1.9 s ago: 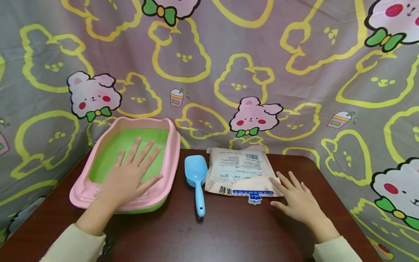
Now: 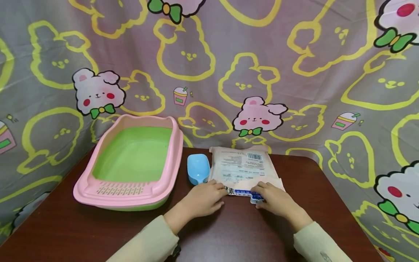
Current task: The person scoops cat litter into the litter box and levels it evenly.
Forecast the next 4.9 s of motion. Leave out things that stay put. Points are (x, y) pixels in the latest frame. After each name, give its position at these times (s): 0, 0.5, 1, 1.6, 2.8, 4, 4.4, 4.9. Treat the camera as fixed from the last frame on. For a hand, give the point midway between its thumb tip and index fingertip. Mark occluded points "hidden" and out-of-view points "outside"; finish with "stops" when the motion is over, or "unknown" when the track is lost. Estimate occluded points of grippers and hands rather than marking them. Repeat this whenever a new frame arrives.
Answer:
blue and white bag clip: (252, 194) (253, 194) (254, 192) (254, 188) (252, 186) (260, 186) (265, 187) (273, 188)
left hand: (225, 199) (224, 196) (224, 195) (223, 193) (219, 188) stops
right hand: (253, 200) (254, 199) (257, 198) (256, 189) (252, 188) (259, 191) (266, 191) (274, 193)

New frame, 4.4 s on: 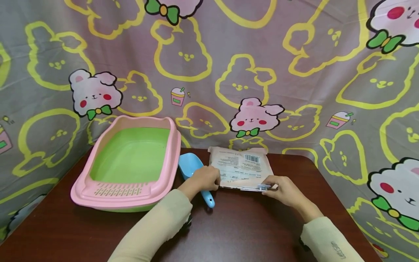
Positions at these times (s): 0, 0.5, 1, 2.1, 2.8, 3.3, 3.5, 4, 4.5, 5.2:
blue and white bag clip: (262, 188) (270, 189) (276, 190) (292, 193) (306, 197) (294, 199) (291, 201) (288, 210) (288, 215) (288, 214)
right hand: (263, 192) (271, 193) (278, 194) (295, 196) (310, 202) (299, 203) (294, 205) (290, 211) (289, 214) (289, 210)

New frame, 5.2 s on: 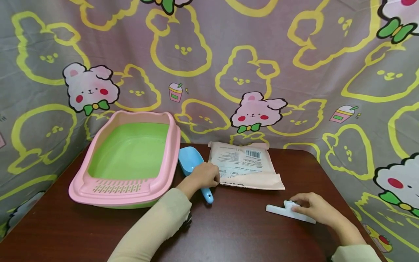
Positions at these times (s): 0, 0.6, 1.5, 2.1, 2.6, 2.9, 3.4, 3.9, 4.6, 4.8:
right hand: (290, 207) (293, 202) (273, 174) (261, 175) (261, 173) (260, 173) (264, 180) (267, 186) (271, 199) (270, 205)

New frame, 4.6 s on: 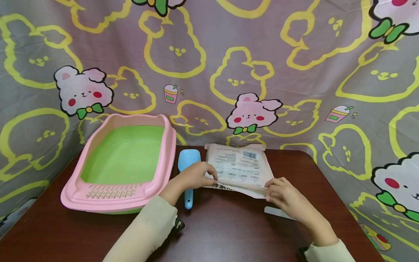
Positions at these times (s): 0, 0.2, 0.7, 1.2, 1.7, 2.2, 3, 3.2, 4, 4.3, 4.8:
left hand: (216, 183) (217, 186) (218, 189) (219, 189) (219, 190) (224, 185) (224, 175) (223, 178) (221, 165) (218, 164) (215, 162)
right hand: (267, 201) (267, 207) (265, 212) (262, 208) (259, 200) (260, 196) (259, 182) (258, 179) (266, 181) (262, 176) (255, 174)

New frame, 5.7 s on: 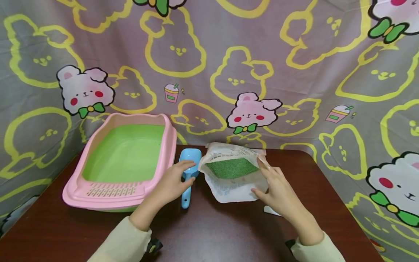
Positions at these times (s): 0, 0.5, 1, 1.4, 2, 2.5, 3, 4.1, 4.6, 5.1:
light blue plastic scoop: (190, 170) (187, 170) (188, 171) (188, 171) (188, 168) (190, 171) (183, 169) (195, 163) (209, 183) (217, 189)
left hand: (195, 171) (191, 178) (190, 181) (190, 184) (186, 178) (181, 179) (174, 177) (176, 176) (191, 191) (199, 197)

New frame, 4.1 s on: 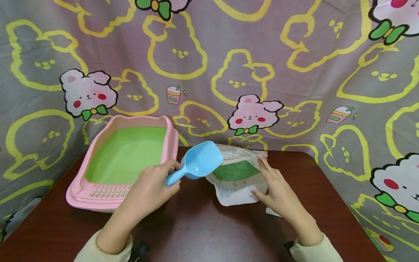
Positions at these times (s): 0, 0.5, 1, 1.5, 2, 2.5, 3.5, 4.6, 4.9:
light blue plastic scoop: (197, 163) (214, 181) (221, 188) (225, 178) (221, 181) (220, 179) (230, 173) (229, 178) (228, 181)
left hand: (178, 177) (193, 192) (201, 198) (209, 186) (208, 187) (208, 185) (219, 179) (215, 187) (213, 189)

